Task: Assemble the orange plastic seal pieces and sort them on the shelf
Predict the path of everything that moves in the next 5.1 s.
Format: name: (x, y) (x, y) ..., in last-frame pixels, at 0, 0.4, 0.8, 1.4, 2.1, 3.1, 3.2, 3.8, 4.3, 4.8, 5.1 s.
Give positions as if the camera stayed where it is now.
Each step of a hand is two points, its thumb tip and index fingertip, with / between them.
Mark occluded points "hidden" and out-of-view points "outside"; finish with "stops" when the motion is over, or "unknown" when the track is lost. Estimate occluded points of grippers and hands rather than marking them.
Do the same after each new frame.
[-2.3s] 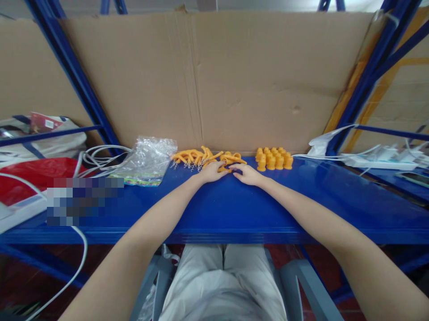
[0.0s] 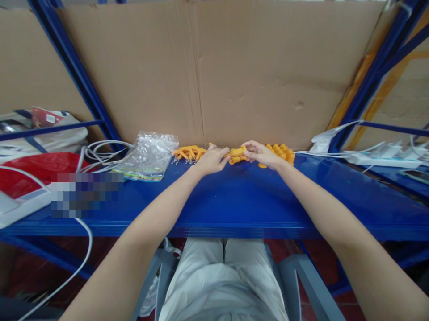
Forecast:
orange T-handle with metal screw: (222, 156) (225, 159) (225, 161) (224, 160) (215, 160) (216, 145) (214, 147) (213, 149) (209, 147) stops
orange bell-shaped sleeve: (237, 152) (242, 155) (241, 157) (238, 153) (265, 138) (277, 155) (277, 155) (278, 156) hidden hidden hidden
left hand: (229, 157)/(228, 159) (230, 160)/(230, 161) (232, 164)/(236, 161) (233, 159)/(232, 161) (226, 152)/(222, 157) (215, 152)/(219, 149) (213, 154)/(218, 152) (215, 162)/(216, 153) (217, 159)/(219, 151) (223, 162)/(229, 154) (223, 162)/(229, 154)
right hand: (239, 152)/(241, 149) (238, 159)/(236, 154) (239, 163)/(235, 160) (237, 152)/(234, 155) (264, 140)/(260, 135) (271, 160)/(273, 160) (270, 160)/(273, 161) (270, 155)/(272, 152) (246, 161)/(240, 154) (242, 164)/(240, 162) (242, 165)/(241, 163)

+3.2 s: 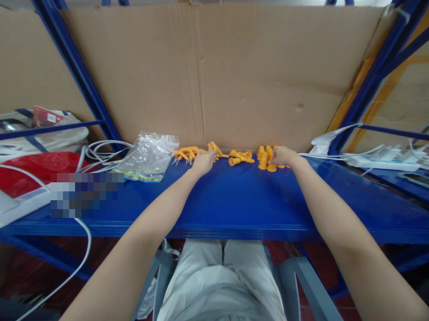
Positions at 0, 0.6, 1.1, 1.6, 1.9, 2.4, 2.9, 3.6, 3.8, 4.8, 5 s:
orange T-handle with metal screw: hidden (246, 160) (246, 160) (243, 162) (243, 160) (239, 163) (226, 148) (219, 150) (218, 152) (223, 164) (223, 165)
left hand: (213, 155)/(218, 153) (215, 163)/(216, 155) (217, 160)/(220, 152) (223, 163)/(229, 155) (223, 163)/(229, 156) (228, 164)/(234, 155) (228, 153)/(230, 149) (228, 159)/(232, 156) (228, 159)/(232, 159) (237, 158)/(232, 163) (238, 155)/(235, 160)
right hand: (270, 162)/(272, 163) (270, 156)/(272, 154) (246, 162)/(240, 155) (242, 165)/(240, 163) (242, 166)/(241, 165) (235, 151)/(241, 156) (233, 152)/(231, 148) (237, 161)/(234, 158) (237, 162)/(233, 160) (245, 151)/(234, 149) (249, 147)/(236, 146)

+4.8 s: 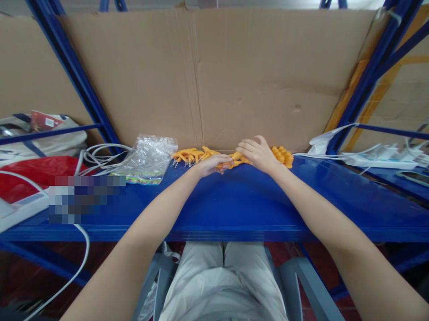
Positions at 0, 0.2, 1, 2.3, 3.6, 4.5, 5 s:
orange T-handle with metal screw: (222, 165) (222, 166) (217, 169) (213, 161) (207, 150) stops
orange bell-shaped sleeve: (239, 156) (241, 155) (235, 162) (288, 134) (283, 164) stops
left hand: (236, 159)/(231, 164) (237, 156)/(234, 161) (230, 166)/(228, 169) (220, 152)/(215, 158) (214, 161)/(210, 154) (222, 168)/(225, 164) (223, 169)/(225, 164)
right hand: (244, 152)/(233, 151) (248, 148)/(235, 147) (235, 165)/(230, 161) (283, 136)/(288, 134) (280, 165)/(283, 165) (234, 171)/(227, 163) (231, 171)/(225, 167)

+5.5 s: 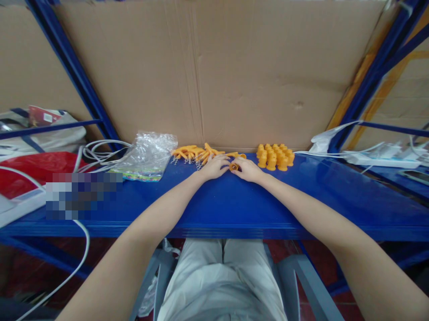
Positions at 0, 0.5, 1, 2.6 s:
orange T-handle and sleeve assembly: (234, 166) (247, 152) (237, 149) (233, 155)
left hand: (227, 167)/(231, 167) (227, 168)/(234, 160) (227, 154)/(232, 148) (233, 156)/(230, 160)
right hand: (232, 170)/(229, 167) (245, 149)/(242, 151) (240, 144)/(241, 145) (235, 155)/(233, 156)

